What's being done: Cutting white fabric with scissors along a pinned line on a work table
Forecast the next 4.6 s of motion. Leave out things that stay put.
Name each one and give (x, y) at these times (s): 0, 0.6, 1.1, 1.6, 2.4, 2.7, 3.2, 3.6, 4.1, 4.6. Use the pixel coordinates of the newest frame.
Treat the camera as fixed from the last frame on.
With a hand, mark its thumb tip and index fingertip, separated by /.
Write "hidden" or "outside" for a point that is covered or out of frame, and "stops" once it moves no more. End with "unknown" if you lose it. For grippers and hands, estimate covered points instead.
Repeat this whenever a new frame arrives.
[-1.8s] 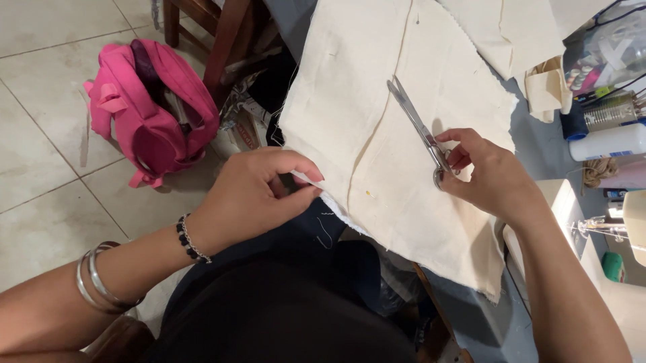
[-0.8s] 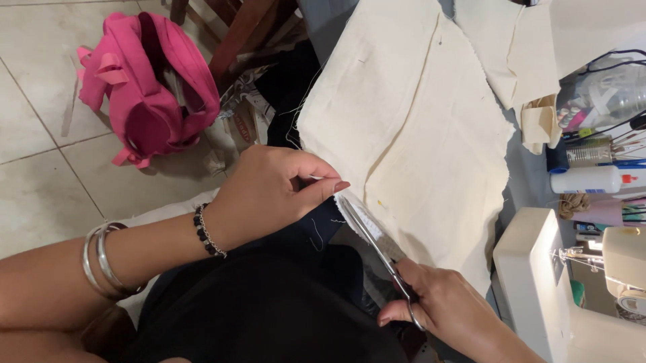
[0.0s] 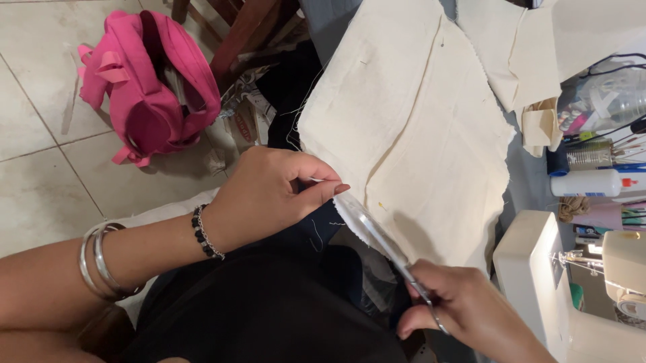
silver metal scissors: (398, 264) (362, 155) (379, 135) (362, 151) (384, 250) (383, 251) (413, 258) (450, 136) (456, 141) (456, 141)
cream fabric panel with white waffle backing: (411, 148) (423, 136) (425, 130) (436, 126) (424, 142) (422, 143) (421, 145) (421, 145) (426, 130) (433, 126)
left hand: (343, 188)/(337, 193) (338, 213)/(322, 209) (333, 193)/(336, 193) (343, 185)/(350, 153) (342, 181)/(336, 189) (339, 182)/(338, 188) (338, 182)/(338, 187) (334, 182)/(335, 180) (333, 205)/(319, 196) (331, 194)/(332, 192)
right hand: (393, 325)/(414, 294) (350, 197)/(350, 198) (370, 179)/(372, 176) (365, 191)/(366, 187) (373, 304)/(401, 282) (372, 304)/(402, 281) (407, 304)/(432, 292) (446, 186)/(451, 153) (346, 190)/(340, 181) (365, 173)/(358, 169)

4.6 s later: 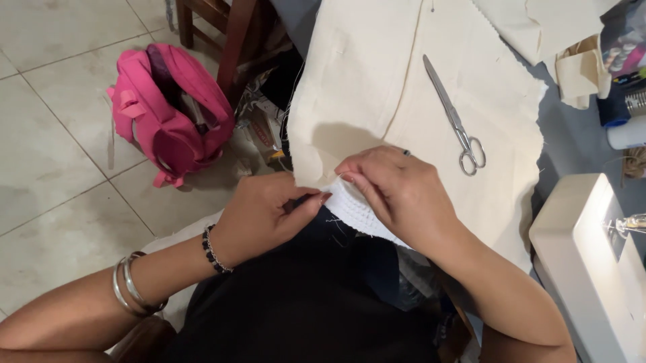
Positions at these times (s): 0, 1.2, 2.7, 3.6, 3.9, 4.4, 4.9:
silver metal scissors: (454, 118) (454, 118) (442, 269) (392, 255) (395, 255) (397, 256) (454, 124)
cream fabric panel with white waffle backing: (416, 116) (413, 139) (396, 143) (391, 144) (393, 145) (393, 144) (401, 143)
left hand: (323, 201)/(327, 198) (319, 179)/(314, 188) (316, 192)/(317, 195) (313, 200)/(313, 204) (314, 200)/(312, 206) (313, 200)/(315, 202) (318, 203)/(319, 188)
right hand: (347, 177)/(342, 174) (477, 175)/(477, 135) (438, 327)/(452, 303) (398, 314)/(423, 280) (401, 316)/(425, 281) (401, 316)/(427, 285) (433, 189)/(433, 159)

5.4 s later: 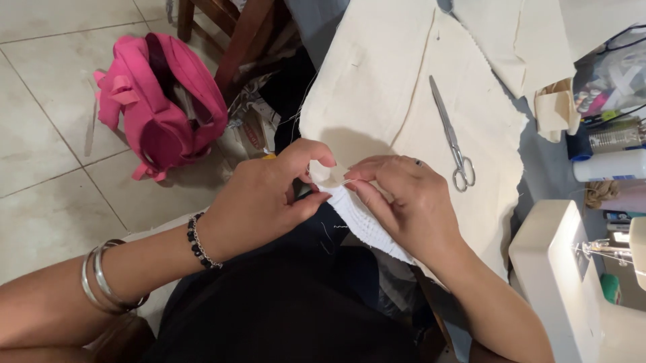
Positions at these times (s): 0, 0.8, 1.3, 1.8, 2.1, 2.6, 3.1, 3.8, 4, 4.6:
cream fabric panel with white waffle backing: (416, 136) (421, 134) (445, 142) (445, 142) (446, 140) (450, 153) (463, 154) (447, 153) (424, 152) (408, 150)
yellow-headed sewing pin: hidden (366, 184) (366, 184) (371, 173) (363, 168) (336, 193) hidden hidden hidden hidden
left hand: (325, 199)/(328, 164) (333, 184)/(336, 145) (402, 194)/(410, 165) (401, 179)/(400, 183) (389, 177)/(380, 173) (365, 212)/(358, 213) outside (342, 228)/(327, 206) (321, 208)/(303, 202) (308, 203)/(284, 177)
right hand: (349, 187)/(352, 183) (379, 183)/(383, 170) (410, 184)/(410, 170) (415, 177)/(409, 159) (410, 184)/(406, 160) (410, 190)/(412, 167) (462, 184)/(457, 158) (360, 202)/(361, 188) (330, 202)/(329, 182) (332, 194)/(328, 184)

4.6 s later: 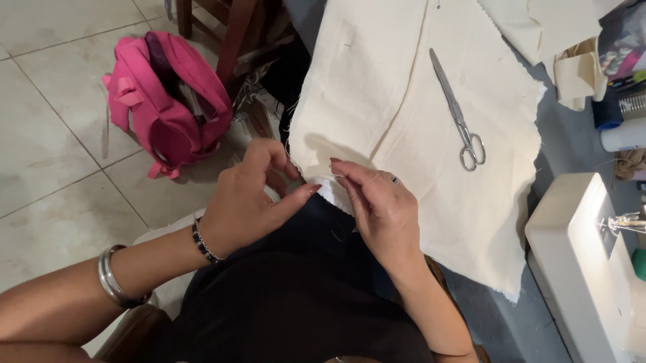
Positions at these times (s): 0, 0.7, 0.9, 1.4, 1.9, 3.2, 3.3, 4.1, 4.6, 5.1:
silver metal scissors: (457, 113) (451, 111) (459, 122) (489, 206) (411, 272) (372, 240) (372, 240) (379, 238) stops
cream fabric panel with white waffle backing: (416, 126) (415, 129) (415, 129) (415, 129) (417, 136) (395, 132) (394, 132) stops
left hand: (314, 188)/(287, 164) (305, 180)/(303, 168) (297, 197)/(289, 163) (321, 171)/(318, 162) (308, 164)/(307, 168) (303, 180)/(304, 189) (304, 181)/(303, 191) (304, 181)/(296, 191) (309, 182)/(300, 186) (310, 186)/(303, 194)
right hand: (338, 178)/(332, 168) (474, 155)/(468, 136) (478, 171)/(477, 141) (457, 261)/(477, 240) (402, 323)/(422, 299) (374, 291)/(405, 264) (376, 291)/(404, 262) (383, 297)/(415, 261) (381, 305)/(412, 263) (384, 293)/(414, 257)

